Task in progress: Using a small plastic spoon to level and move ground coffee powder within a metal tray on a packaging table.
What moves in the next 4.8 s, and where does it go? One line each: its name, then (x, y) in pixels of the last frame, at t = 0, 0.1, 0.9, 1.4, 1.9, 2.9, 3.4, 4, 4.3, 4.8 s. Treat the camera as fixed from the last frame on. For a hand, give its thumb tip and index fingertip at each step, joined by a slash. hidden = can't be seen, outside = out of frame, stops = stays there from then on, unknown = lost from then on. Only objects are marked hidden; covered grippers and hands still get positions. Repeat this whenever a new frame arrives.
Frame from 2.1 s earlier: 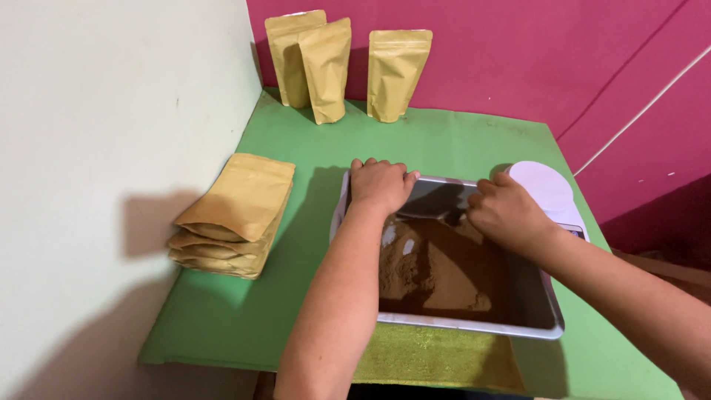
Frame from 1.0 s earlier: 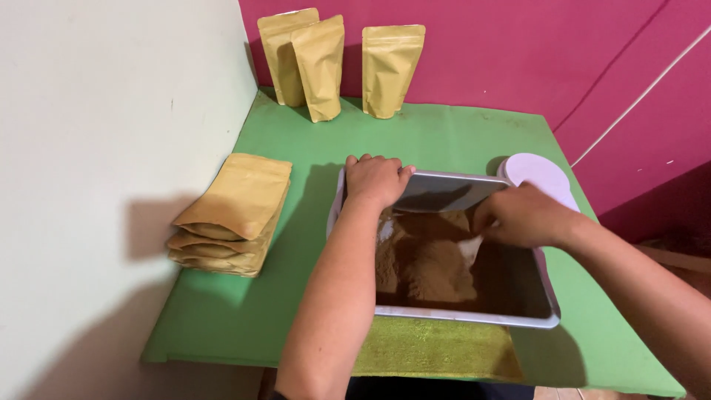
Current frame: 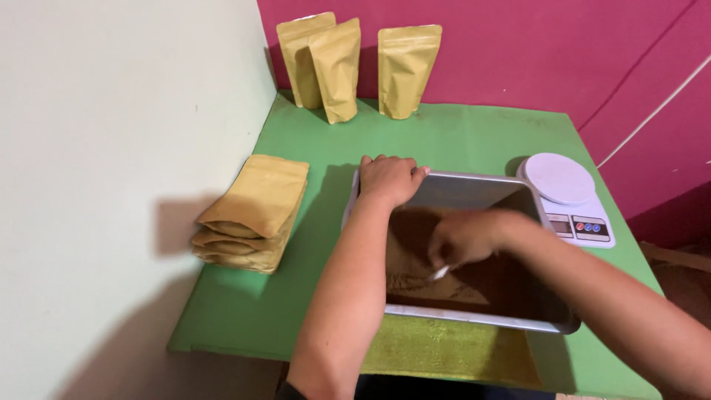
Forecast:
small white plastic spoon: (441, 272) (456, 242) (406, 248) (495, 216) (489, 250) (461, 221) (447, 207) (474, 214) (489, 213) (503, 222)
right hand: (447, 252)/(442, 255) (459, 223)/(457, 224) (428, 231)/(424, 228) (516, 194)/(514, 200) (503, 232)/(497, 236) (424, 199)/(423, 199) (460, 206)/(467, 210) (503, 203)/(503, 212) (513, 197)/(511, 204) (521, 197)/(519, 208)

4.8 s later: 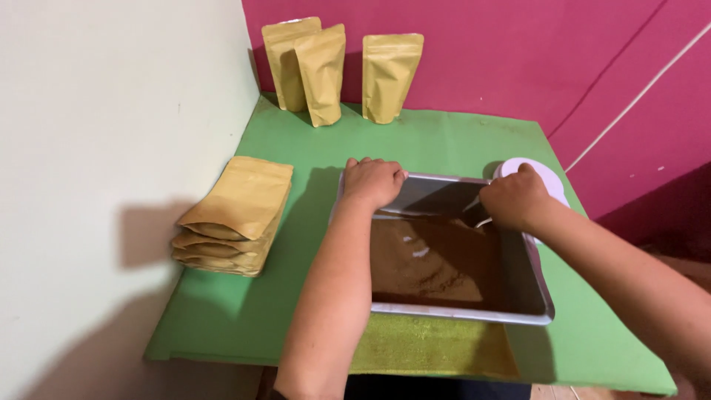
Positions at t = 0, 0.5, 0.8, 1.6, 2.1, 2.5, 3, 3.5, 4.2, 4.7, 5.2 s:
small white plastic spoon: (483, 222) (482, 231) (466, 240) (414, 266) (402, 206) (375, 222) (368, 252) (370, 233) (396, 220) (405, 213) (403, 233)
left hand: (401, 172)/(399, 178) (401, 171)/(399, 177) (401, 170)/(400, 179) (401, 171)/(400, 179) (401, 171)/(400, 176) (398, 169)/(397, 164) (399, 171)/(397, 164) (400, 173)/(397, 167) stops
right hand: (499, 198)/(498, 209) (494, 216)/(498, 222) (479, 267)/(483, 268) (427, 250)/(444, 254) (417, 205)/(420, 206) (391, 218)/(394, 220) (380, 257)/(383, 257) (385, 226)/(389, 228) (417, 213)/(417, 214) (422, 206)/(420, 209) (426, 215)/(423, 218)

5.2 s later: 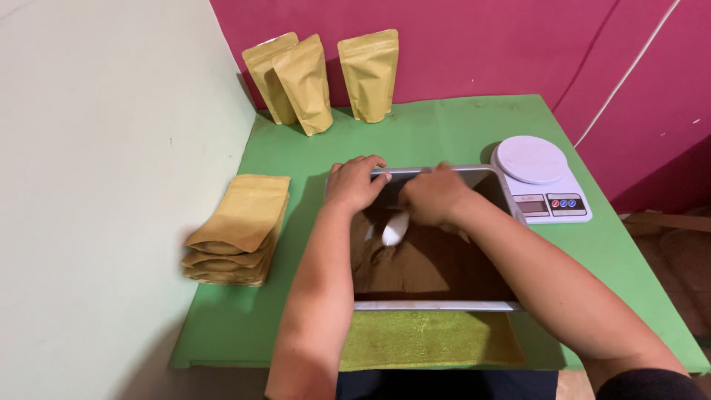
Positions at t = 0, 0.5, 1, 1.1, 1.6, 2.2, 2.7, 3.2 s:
small white plastic spoon: (396, 228) (378, 204) (368, 228) (372, 249) (412, 240) (388, 250) (371, 252) (397, 260)
right hand: (415, 208)/(415, 211) (399, 198)/(399, 202) (384, 221)/(384, 222) (380, 238)/(381, 237) (417, 224)/(420, 224) (391, 235)/(393, 241) (374, 243)/(382, 242) (397, 243)/(406, 234)

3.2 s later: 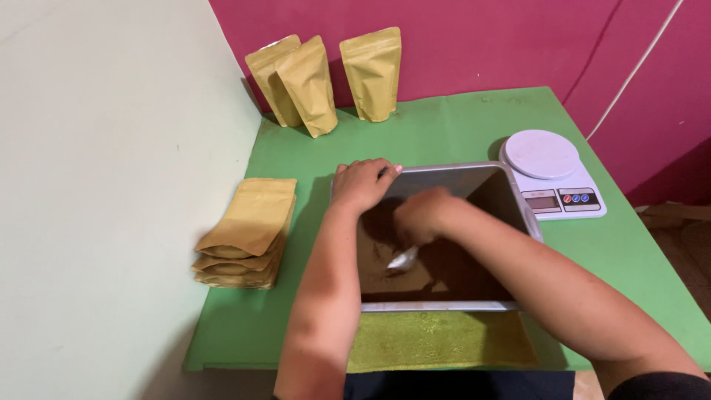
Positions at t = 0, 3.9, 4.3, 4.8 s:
small white plastic spoon: (403, 259) (387, 197) (402, 197) (395, 211)
left hand: (397, 169)/(393, 174) outside (400, 149)/(390, 145) (384, 169)/(377, 174)
right hand: (402, 242)/(412, 233) (414, 187)/(417, 190) (425, 190)/(427, 188) (421, 196)/(422, 198)

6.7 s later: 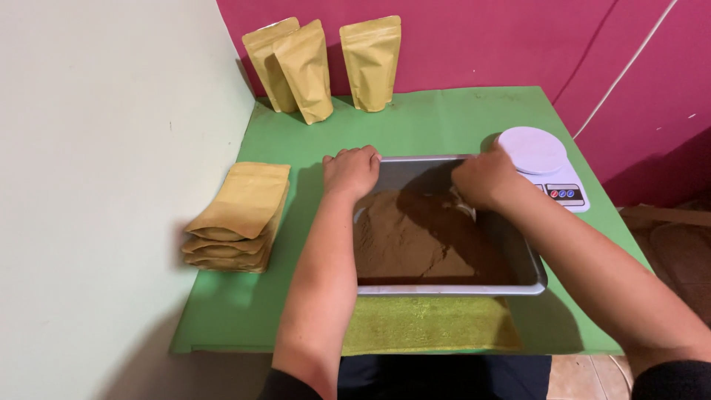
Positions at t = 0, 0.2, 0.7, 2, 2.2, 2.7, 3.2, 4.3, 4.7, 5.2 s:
small white plastic spoon: (462, 204) (452, 191) (422, 216) (372, 235) (369, 219) (400, 215) (373, 242) (386, 244) (401, 246) (407, 242)
right hand: (469, 202)/(467, 196) (472, 177)/(469, 182) (436, 193)/(434, 196) (379, 224)/(371, 229) (386, 211)/(384, 210) (406, 210)/(407, 206) (380, 230)/(373, 234) (389, 233)/(396, 226) (400, 226)/(407, 225) (405, 234)/(406, 227)

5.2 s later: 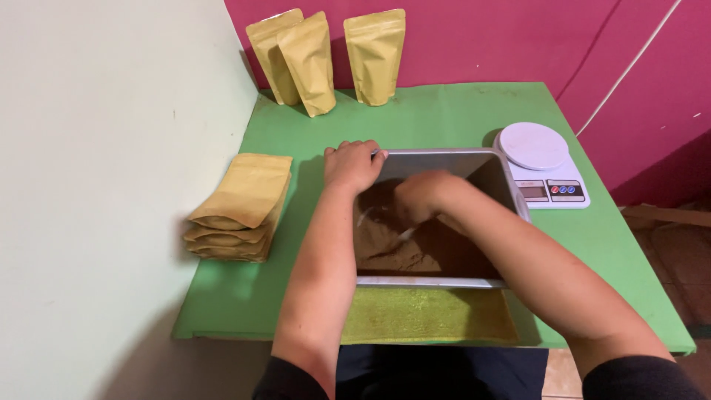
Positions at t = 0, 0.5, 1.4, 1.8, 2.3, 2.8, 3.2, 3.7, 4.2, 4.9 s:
small white plastic spoon: (407, 233) (414, 218) (380, 211) (378, 221) (381, 230) (373, 241) (362, 246) (435, 193) (442, 185) hidden
right hand: (404, 225)/(406, 218) (422, 206)/(417, 205) (398, 194)/(391, 195) (393, 201)/(385, 203) (389, 212)/(382, 214) (382, 226)/(374, 228) (374, 233)/(367, 238) (452, 178)/(449, 185) (459, 173)/(461, 179) (482, 217)/(478, 225)

